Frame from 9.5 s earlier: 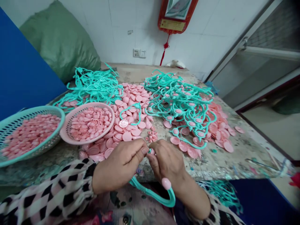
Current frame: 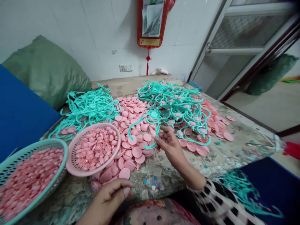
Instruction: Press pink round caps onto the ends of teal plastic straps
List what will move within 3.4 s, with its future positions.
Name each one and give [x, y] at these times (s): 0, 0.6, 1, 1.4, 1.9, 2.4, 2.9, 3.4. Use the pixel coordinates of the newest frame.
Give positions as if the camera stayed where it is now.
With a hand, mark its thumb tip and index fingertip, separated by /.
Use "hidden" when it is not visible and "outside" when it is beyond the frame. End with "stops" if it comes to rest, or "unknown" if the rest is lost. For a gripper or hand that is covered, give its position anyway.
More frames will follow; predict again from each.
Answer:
teal stethoscope-shaped plastic strap: [146, 125] [134, 151] [143, 186] [150, 165] [134, 184] [127, 181] [123, 181] [121, 180]
right hand: [157, 137]/[160, 126] [153, 177]/[144, 166] [154, 187]/[146, 183] [170, 161]/[166, 158] [159, 177]/[155, 176] [163, 147]/[160, 144] [161, 148]/[159, 146] [164, 158]/[160, 158]

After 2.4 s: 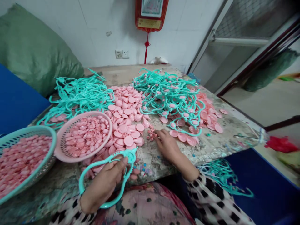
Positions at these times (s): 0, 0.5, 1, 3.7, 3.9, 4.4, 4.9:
teal stethoscope-shaped plastic strap: [117, 167] [113, 168] [112, 168] hidden [130, 168] stops
left hand: [129, 157]/[137, 161] [127, 154]/[132, 154] [123, 154]/[128, 153] unknown
right hand: [155, 137]/[152, 134] [152, 137]/[150, 136] [154, 147]/[151, 147] [156, 134]/[153, 133] [155, 134]/[154, 135] [164, 144]/[163, 144] [166, 148]/[161, 147]

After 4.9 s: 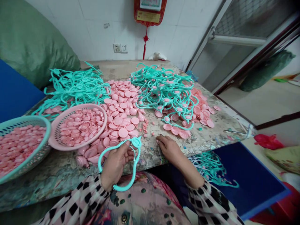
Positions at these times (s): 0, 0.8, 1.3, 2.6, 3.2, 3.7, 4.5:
teal stethoscope-shaped plastic strap: [124, 155] [124, 157] [123, 159] [125, 163] [126, 165] [128, 160] [139, 159]
pink oval cap: hidden [155, 139] [139, 144] hidden hidden hidden [143, 161]
left hand: [132, 142]/[133, 147] [131, 142]/[134, 146] [131, 144]/[135, 146] [134, 147]/[137, 151] [137, 149]/[140, 151] [139, 148]/[140, 147] [137, 167]/[142, 144]
right hand: [159, 140]/[154, 139] [156, 141]/[153, 138] [142, 147]/[138, 143] [140, 149]/[142, 131] [141, 149]/[143, 134] [142, 146]/[134, 144] [141, 166]/[136, 160]

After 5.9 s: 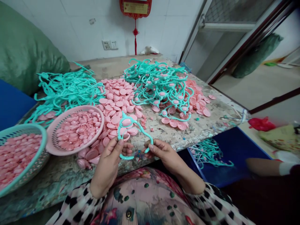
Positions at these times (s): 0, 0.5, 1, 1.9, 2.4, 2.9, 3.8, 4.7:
teal stethoscope-shaped plastic strap: [133, 133] [147, 152] [138, 154] [137, 163] [134, 162] [135, 163] [135, 165] [135, 168]
pink oval cap: [127, 122] hidden hidden [128, 171] hidden hidden hidden [131, 176]
small pink round cap: hidden hidden hidden [140, 145] [140, 150] [140, 151] [141, 154] [140, 150]
left hand: [124, 140]/[126, 137] [139, 162]/[148, 147] [132, 148]/[137, 144] [133, 145]/[134, 148] [136, 148]/[136, 153] [135, 149]/[137, 158] [133, 150]/[131, 166] [134, 146]/[130, 162]
right hand: [149, 145]/[146, 146] [157, 150]/[149, 146] [158, 128]/[156, 126] [140, 148]/[141, 148] [139, 151]/[139, 152] [140, 152]/[137, 153] [141, 154]/[140, 157] [139, 151]/[139, 150]

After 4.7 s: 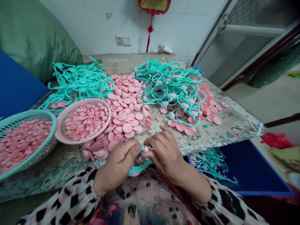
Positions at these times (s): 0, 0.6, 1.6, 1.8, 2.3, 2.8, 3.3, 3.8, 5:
teal stethoscope-shaped plastic strap: [139, 167] [142, 165] [144, 151] [146, 149] [123, 165] [130, 168] [129, 158] [135, 149] [136, 156]
pink oval cap: [135, 174] [136, 174] [141, 161] hidden hidden hidden hidden hidden hidden
small pink round cap: [146, 150] [149, 149] [139, 134] [143, 154] [130, 161] [153, 143] [148, 138] [149, 130] hidden
small pink round cap: hidden hidden hidden hidden hidden hidden hidden [154, 126] [147, 134]
right hand: [145, 151]/[144, 150] [150, 149]/[145, 149] [160, 139]/[155, 132] [161, 139]/[155, 135] [140, 142]/[143, 132] [150, 125]/[151, 128] [152, 129]/[151, 129] [152, 128]/[153, 123] [147, 138]/[142, 129]

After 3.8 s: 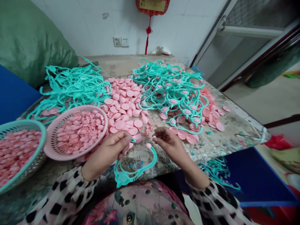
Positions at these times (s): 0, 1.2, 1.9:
teal stethoscope-shaped plastic strap: [133, 170] [135, 179] [144, 168]
small pink round cap: [154, 137] [146, 151] [149, 155]
left hand: [133, 136]/[129, 146] [142, 146]/[141, 156] [144, 153]/[143, 163]
right hand: [152, 139]/[153, 134] [147, 155]/[141, 145] [147, 158]/[146, 161]

